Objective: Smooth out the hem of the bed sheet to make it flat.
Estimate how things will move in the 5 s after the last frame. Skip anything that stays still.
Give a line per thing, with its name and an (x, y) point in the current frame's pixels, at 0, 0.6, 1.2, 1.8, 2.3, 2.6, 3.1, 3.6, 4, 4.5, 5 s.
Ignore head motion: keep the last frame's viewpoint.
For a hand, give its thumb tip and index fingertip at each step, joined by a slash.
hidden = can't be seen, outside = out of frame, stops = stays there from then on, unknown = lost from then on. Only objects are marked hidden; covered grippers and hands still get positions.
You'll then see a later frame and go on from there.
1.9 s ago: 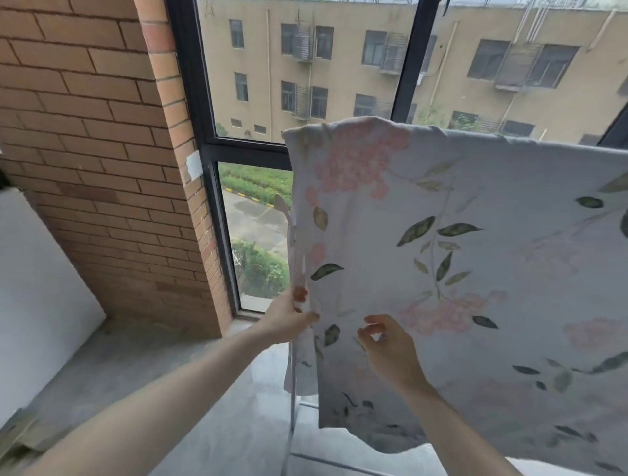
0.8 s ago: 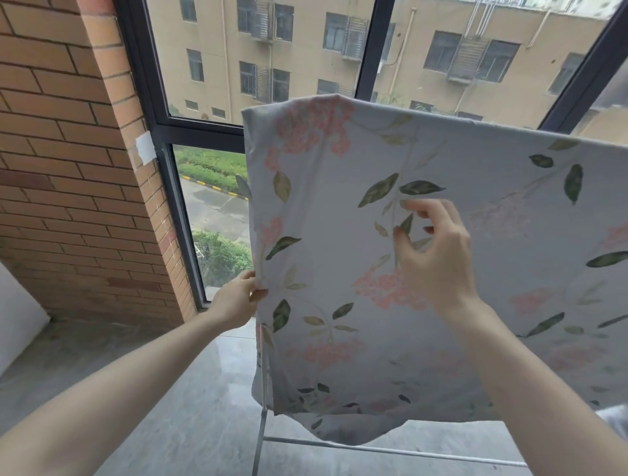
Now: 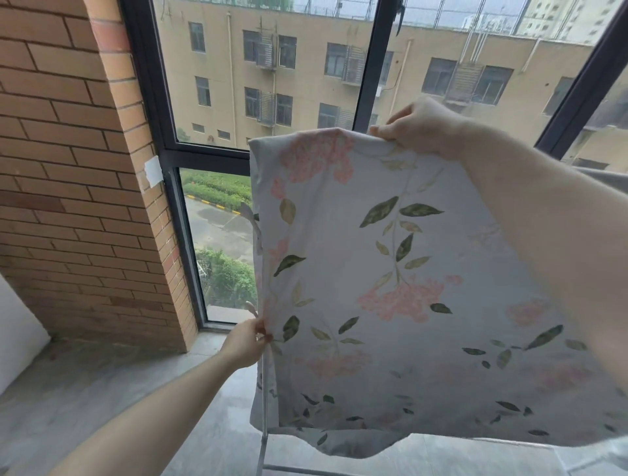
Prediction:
floral bed sheet: (432, 290) (425, 281) (430, 271) (454, 273) (454, 273) (454, 273) (454, 273) outside outside outside outside
left hand: (268, 337)/(272, 331) (232, 307)/(234, 313) (263, 307)/(259, 307) (353, 302)/(344, 301) (497, 358)/(493, 355) (601, 400)/(596, 395) outside outside outside outside outside
right hand: (367, 129)/(373, 141) (384, 111)/(390, 127) (406, 155)/(406, 140) (473, 302)/(482, 284) outside outside outside outside outside outside outside

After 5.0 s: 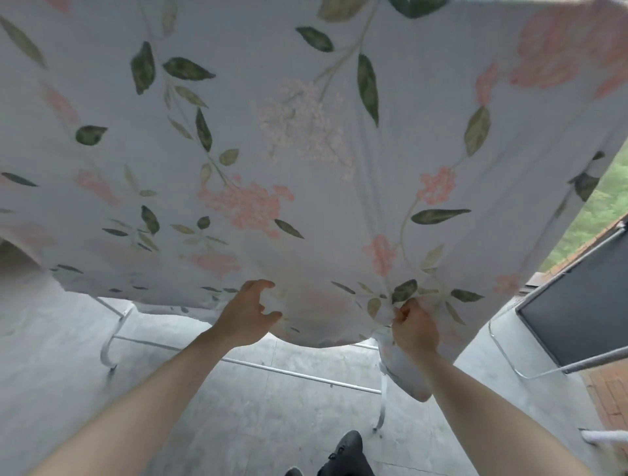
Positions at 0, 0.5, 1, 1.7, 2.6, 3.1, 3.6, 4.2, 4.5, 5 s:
floral bed sheet: (294, 167) (260, 167) (261, 215) (249, 218) (232, 214) (237, 209) (200, 181) (287, 164) stops
left hand: (279, 310)/(273, 282) (259, 339)/(255, 311) (262, 180)/(260, 139) outside outside outside/(223, 6) (156, 30)/outside outside outside outside
right hand: (399, 310)/(400, 318) (382, 326)/(386, 328) (419, 247)/(421, 243) (581, 89)/(610, 100) (593, 117)/outside (394, 25)/outside (297, 15)/outside (89, 190)/(74, 166) (2, 252)/(2, 232) outside

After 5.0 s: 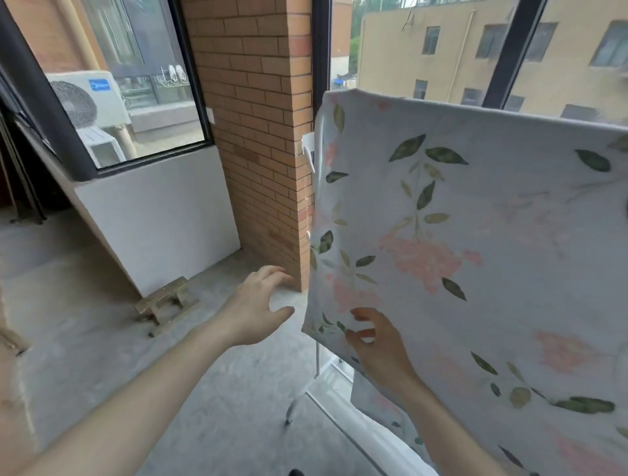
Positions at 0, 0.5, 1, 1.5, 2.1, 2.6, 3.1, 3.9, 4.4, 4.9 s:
floral bed sheet: (481, 265) (402, 226) (422, 254) (467, 276) (529, 330) (502, 325) (492, 363) (537, 338) (504, 301) (443, 299)
left hand: (292, 304)/(292, 279) (243, 223)/(260, 214) (241, 204)/(255, 200) (297, 199)/(311, 197) (313, 207)/(317, 211) (290, 219)/(289, 219) (257, 234)/(262, 233) (293, 187)/(295, 195) (295, 137)/(297, 152) (286, 139)/(283, 148)
right hand: (347, 327)/(351, 310) (295, 239)/(313, 240) (308, 224)/(304, 229) (310, 221)/(308, 230) (308, 249)/(297, 252) (291, 229)/(297, 227) (263, 245)/(267, 236) (254, 186)/(254, 186) (252, 142)/(254, 145) (224, 139)/(225, 141)

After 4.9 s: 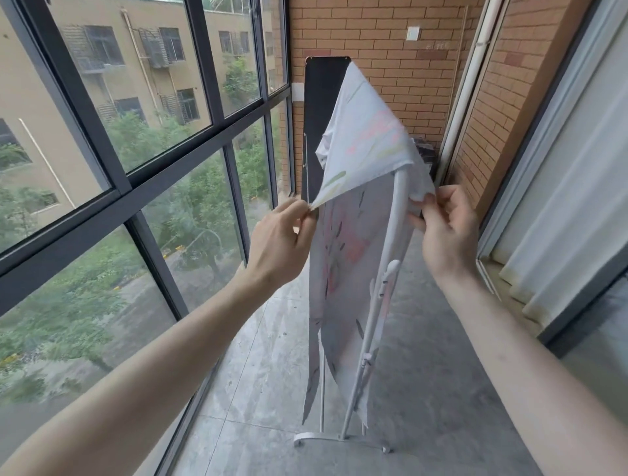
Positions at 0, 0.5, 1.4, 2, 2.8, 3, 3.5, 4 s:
floral bed sheet: (361, 177) (359, 184) (370, 193) (376, 206) stops
left hand: (307, 211)/(305, 228) (349, 241)/(347, 257) (317, 267)/(317, 273) (274, 285)/(278, 285) (231, 237)/(237, 235) (242, 218)/(248, 215) (272, 178)/(276, 175) (286, 159)/(288, 158)
right hand: (426, 193)/(423, 199) (385, 220)/(388, 212) (392, 221)/(415, 200) (311, 313)/(320, 296) (280, 256)/(292, 248) (284, 241)/(295, 234) (300, 194)/(307, 189) (306, 162)/(311, 158)

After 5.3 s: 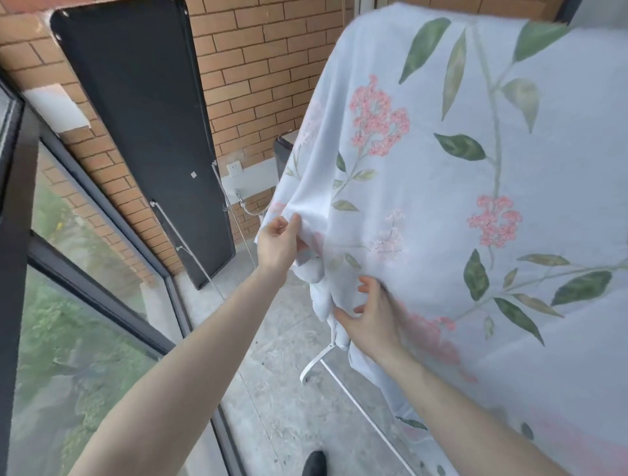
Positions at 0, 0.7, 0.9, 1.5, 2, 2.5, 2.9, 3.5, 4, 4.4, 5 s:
floral bed sheet: (471, 226) (478, 226) (490, 230) (478, 232) (481, 241) (504, 253) (509, 252) (482, 243) (489, 253) (488, 253) (500, 269)
left hand: (298, 215)/(292, 234) (318, 293)/(310, 308) (347, 290)/(360, 303) (257, 249)/(263, 271) (316, 285)/(299, 304) (317, 321)/(318, 324) (348, 302)/(356, 298) (283, 279)/(276, 281) (315, 299)/(310, 306) (321, 325)/(318, 329) (315, 326)/(310, 330)
right hand: (332, 311)/(357, 283) (356, 276)/(343, 288) (351, 290)/(336, 298) (445, 244)/(440, 277) (341, 346)/(353, 309) (373, 304)/(354, 295) (371, 295)/(353, 287) (367, 306)/(379, 329) (360, 367)/(351, 359) (374, 396)/(362, 377) (363, 391)/(357, 388)

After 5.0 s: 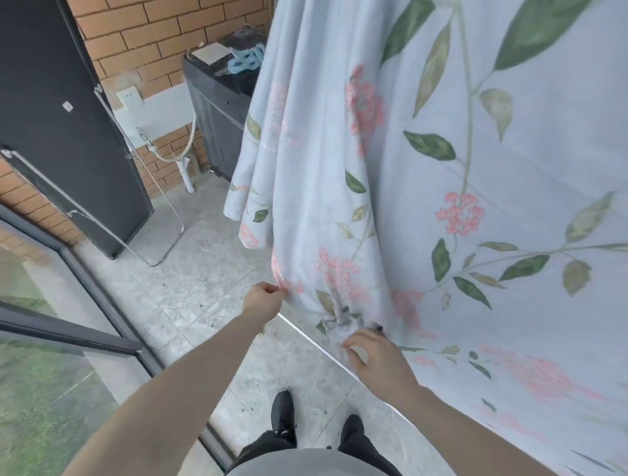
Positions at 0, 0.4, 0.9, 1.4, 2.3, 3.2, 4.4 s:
floral bed sheet: (451, 206) (486, 210) (478, 210) (485, 223) (522, 237) (536, 242) outside
left hand: (285, 290)/(279, 295) (358, 311)/(344, 290) (300, 235)/(298, 245) (350, 262)/(345, 277) (431, 309)/(433, 306) (393, 325)/(392, 297) (474, 430)/(467, 432)
right hand: (350, 349)/(343, 347) (380, 353)/(392, 347) (376, 313)/(382, 327) (360, 329)/(337, 367) (444, 373)/(435, 366) (572, 404)/(620, 443) outside

